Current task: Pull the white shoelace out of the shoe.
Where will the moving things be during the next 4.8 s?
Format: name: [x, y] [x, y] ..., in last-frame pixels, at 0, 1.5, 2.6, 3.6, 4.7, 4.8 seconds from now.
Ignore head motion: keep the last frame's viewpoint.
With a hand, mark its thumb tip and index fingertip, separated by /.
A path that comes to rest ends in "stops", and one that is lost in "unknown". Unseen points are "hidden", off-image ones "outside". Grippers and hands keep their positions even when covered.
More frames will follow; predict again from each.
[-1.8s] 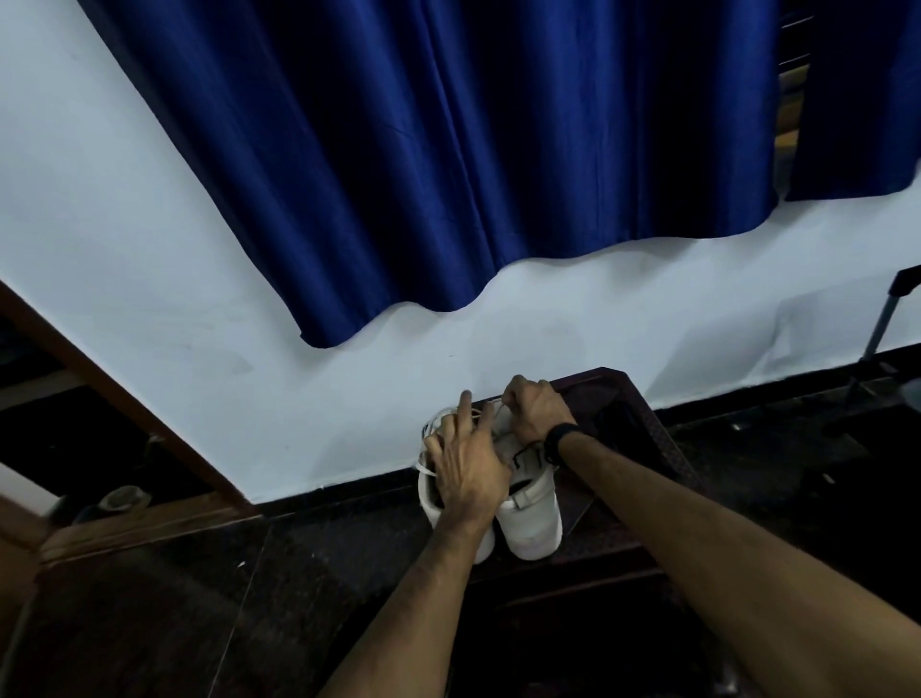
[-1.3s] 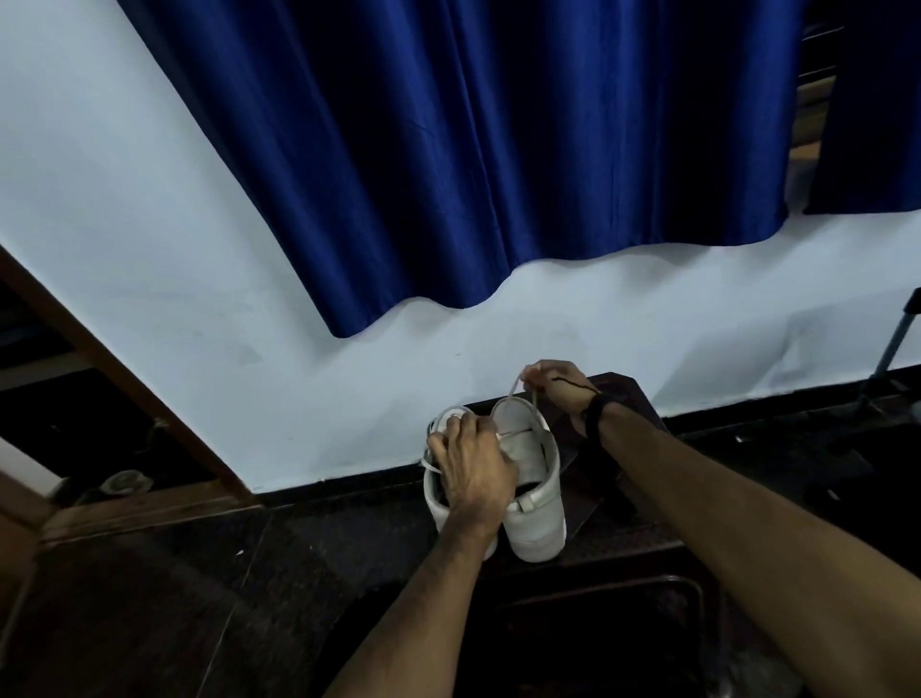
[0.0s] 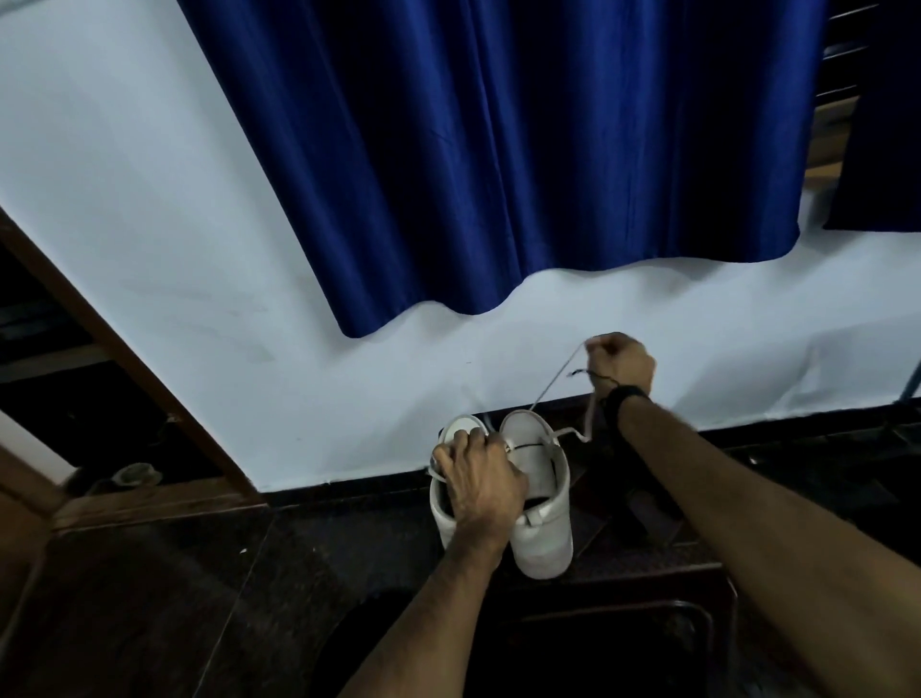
white shoelace: [576, 367] [575, 446] [600, 430] [466, 394] [500, 446] [539, 438]
left hand: [504, 472]/[502, 459] [500, 474]/[503, 465] [541, 445]/[529, 437] [432, 338]/[432, 347] [497, 409]/[468, 382] [529, 439]/[518, 414]
right hand: [591, 345]/[585, 346] [529, 401]/[523, 399] [563, 448]/[572, 436] [559, 449]/[571, 433] [563, 454]/[571, 437] [562, 457]/[572, 437]

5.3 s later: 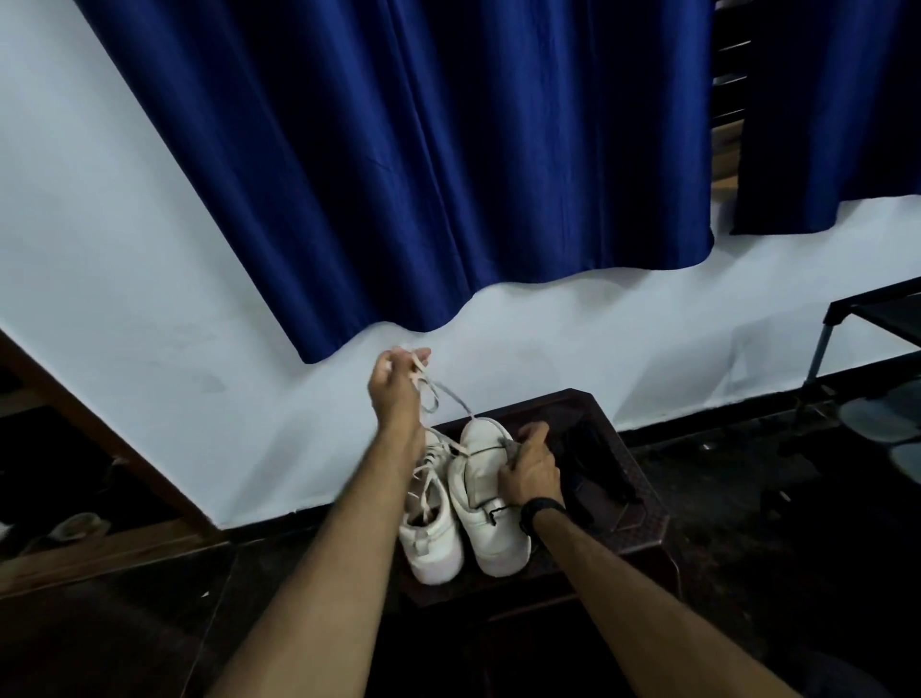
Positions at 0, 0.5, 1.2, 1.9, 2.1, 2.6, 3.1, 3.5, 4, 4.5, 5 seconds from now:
white shoelace: [430, 390] [443, 462] [463, 464] [464, 449] [458, 400] [449, 348] [498, 440] [499, 419] [477, 413] [396, 379] [307, 520]
left hand: [403, 357]/[414, 357] [440, 433]/[425, 426] [449, 462]/[455, 446] [456, 418]/[460, 433] [444, 365]/[457, 384] [425, 296]/[443, 314] [477, 463]/[472, 436] [465, 456]/[457, 445] [476, 405]/[471, 405] [350, 356]/[364, 351] [242, 483]/[280, 506]
right hand: [512, 460]/[521, 439] [493, 460]/[484, 449] [483, 436]/[484, 438] [503, 472]/[498, 443] [502, 471]/[496, 440] [473, 447]/[472, 425] [468, 447]/[479, 446] [498, 385]/[487, 397] [462, 391]/[455, 390] [406, 456]/[400, 438] [249, 506]/[244, 504]

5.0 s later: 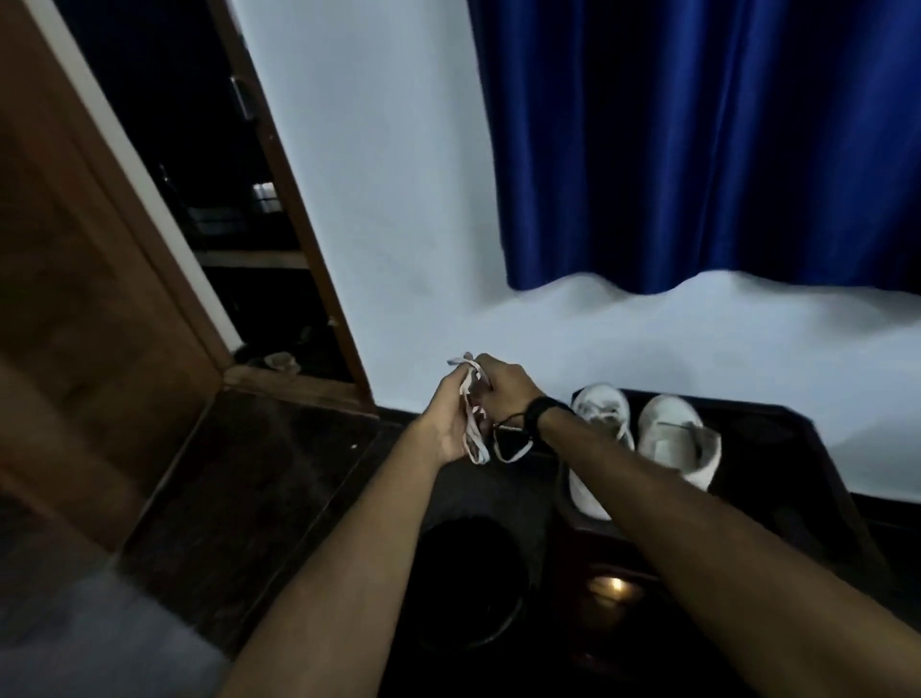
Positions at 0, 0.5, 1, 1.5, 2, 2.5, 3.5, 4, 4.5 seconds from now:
white shoelace: [475, 417] [462, 514] [473, 601] stops
white shoelace: [604, 417] [604, 417] [604, 417] [608, 412] [613, 406] [614, 405] [588, 426] [597, 408] [629, 409]
left hand: [477, 359]/[500, 389] [448, 489]/[452, 487] [445, 486]/[459, 525] [550, 381]/[563, 404] [588, 413]/[591, 414] [604, 417]/[609, 404] [637, 403]/[622, 414] [618, 383]/[617, 386] [607, 422]/[612, 420]
right hand: [476, 379]/[468, 377] [469, 501]/[474, 498] [479, 517]/[477, 507] [566, 398]/[556, 383] [631, 410]/[635, 394] [643, 393]/[646, 372] [617, 423]/[641, 417] [618, 433]/[630, 435] [652, 422]/[647, 440]

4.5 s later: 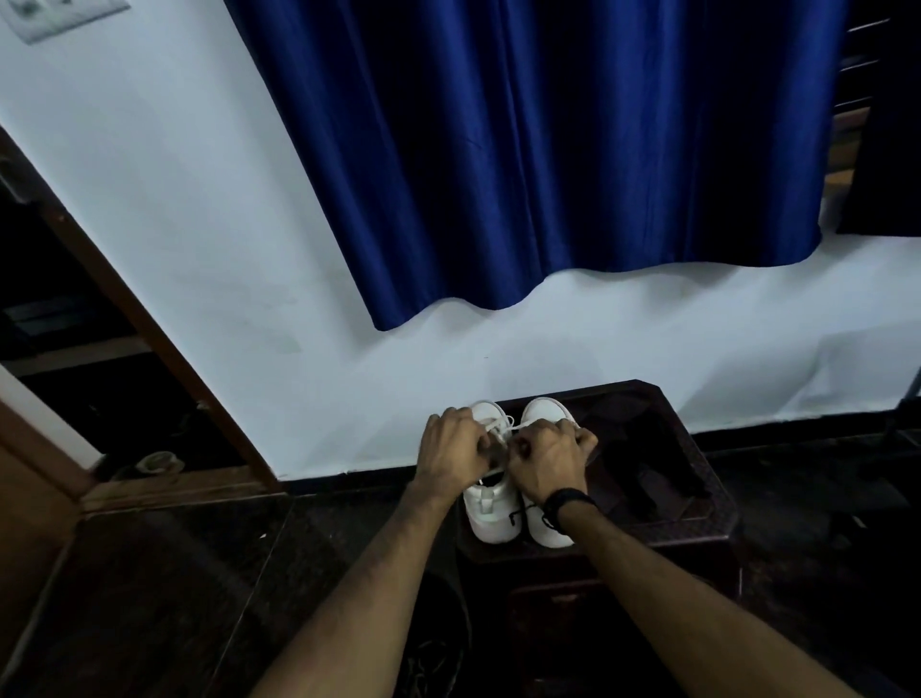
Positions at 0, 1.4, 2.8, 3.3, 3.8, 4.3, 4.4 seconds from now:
white shoelace: [499, 429] [451, 430] [422, 424] [464, 436] [500, 422] [505, 391] [521, 425]
left hand: [481, 449]/[486, 444] [394, 383]/[401, 393] [403, 372]/[406, 383] [468, 448]/[462, 447] [465, 451]/[464, 438] [458, 452]/[468, 452] [459, 450]/[466, 443]
right hand: [517, 439]/[520, 455] [513, 437]/[522, 457] [512, 443]/[524, 462] [476, 443]/[481, 437] [536, 406]/[537, 375] [547, 364]/[537, 357] [571, 345]/[569, 343]

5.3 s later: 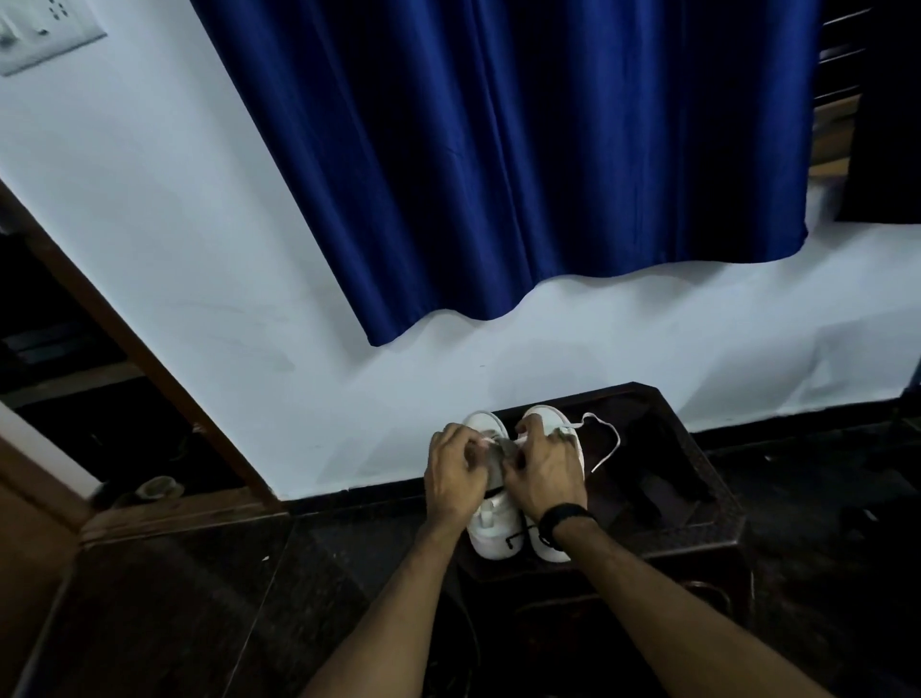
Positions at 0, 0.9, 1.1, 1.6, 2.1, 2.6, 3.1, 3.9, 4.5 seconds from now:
white shoelace: [554, 432] [477, 441] [493, 445] [452, 424] [499, 443] [438, 506] [462, 448] stops
left hand: [481, 445]/[484, 450] [420, 427]/[410, 411] [490, 448]/[489, 441] [383, 406]/[390, 401] [495, 451]/[499, 454] [369, 427]/[344, 433] [456, 464]/[453, 461] [452, 476]/[450, 459] [452, 473]/[449, 457]
right hand: [504, 446]/[519, 438] [506, 449]/[520, 469] [508, 446]/[519, 463] [510, 456]/[520, 450] [509, 449]/[523, 438] [511, 453]/[520, 443] [481, 456]/[475, 443] [466, 455]/[474, 449] [461, 456]/[465, 443]

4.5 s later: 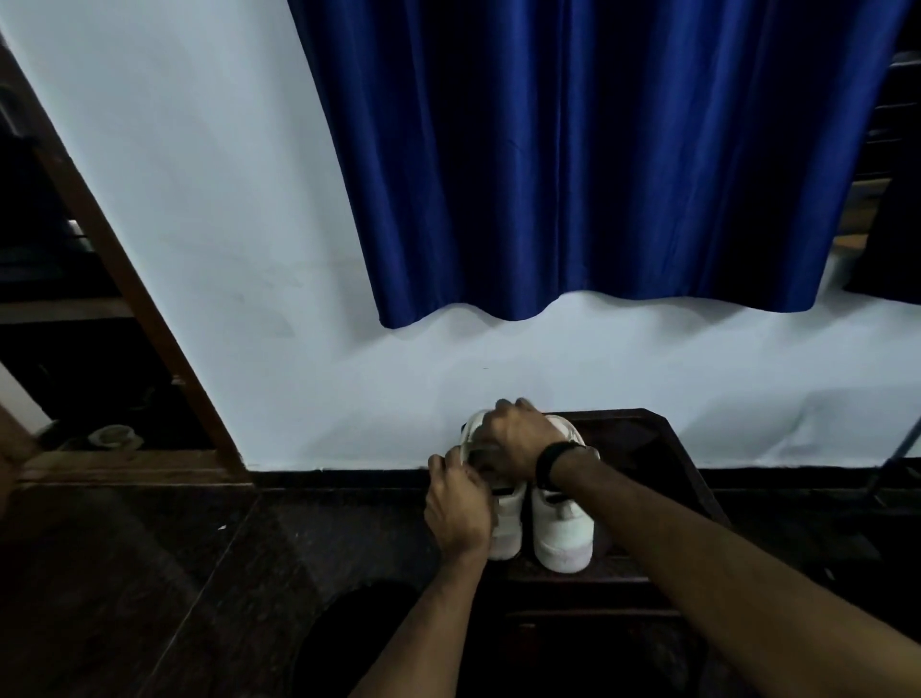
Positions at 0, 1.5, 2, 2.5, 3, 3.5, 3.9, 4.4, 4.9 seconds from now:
white shoelace: [472, 448] [529, 437] [601, 453] [521, 434] [484, 434] [499, 418] [499, 438] [473, 434] [493, 430]
left hand: [467, 468]/[463, 452] [479, 478]/[487, 442] [493, 438]/[497, 441] [467, 393]/[479, 409] [445, 416]/[416, 393] [469, 396]/[476, 396] [466, 421]/[454, 387] [442, 393]/[450, 394] [479, 455]/[478, 453]
right hand: [478, 453]/[481, 440] [532, 411]/[542, 396] [532, 452]/[544, 432] [530, 446]/[539, 441] [533, 448]/[540, 441] [532, 447]/[540, 438] [533, 447]/[540, 438] [533, 444]/[540, 438] [491, 446]/[496, 439]

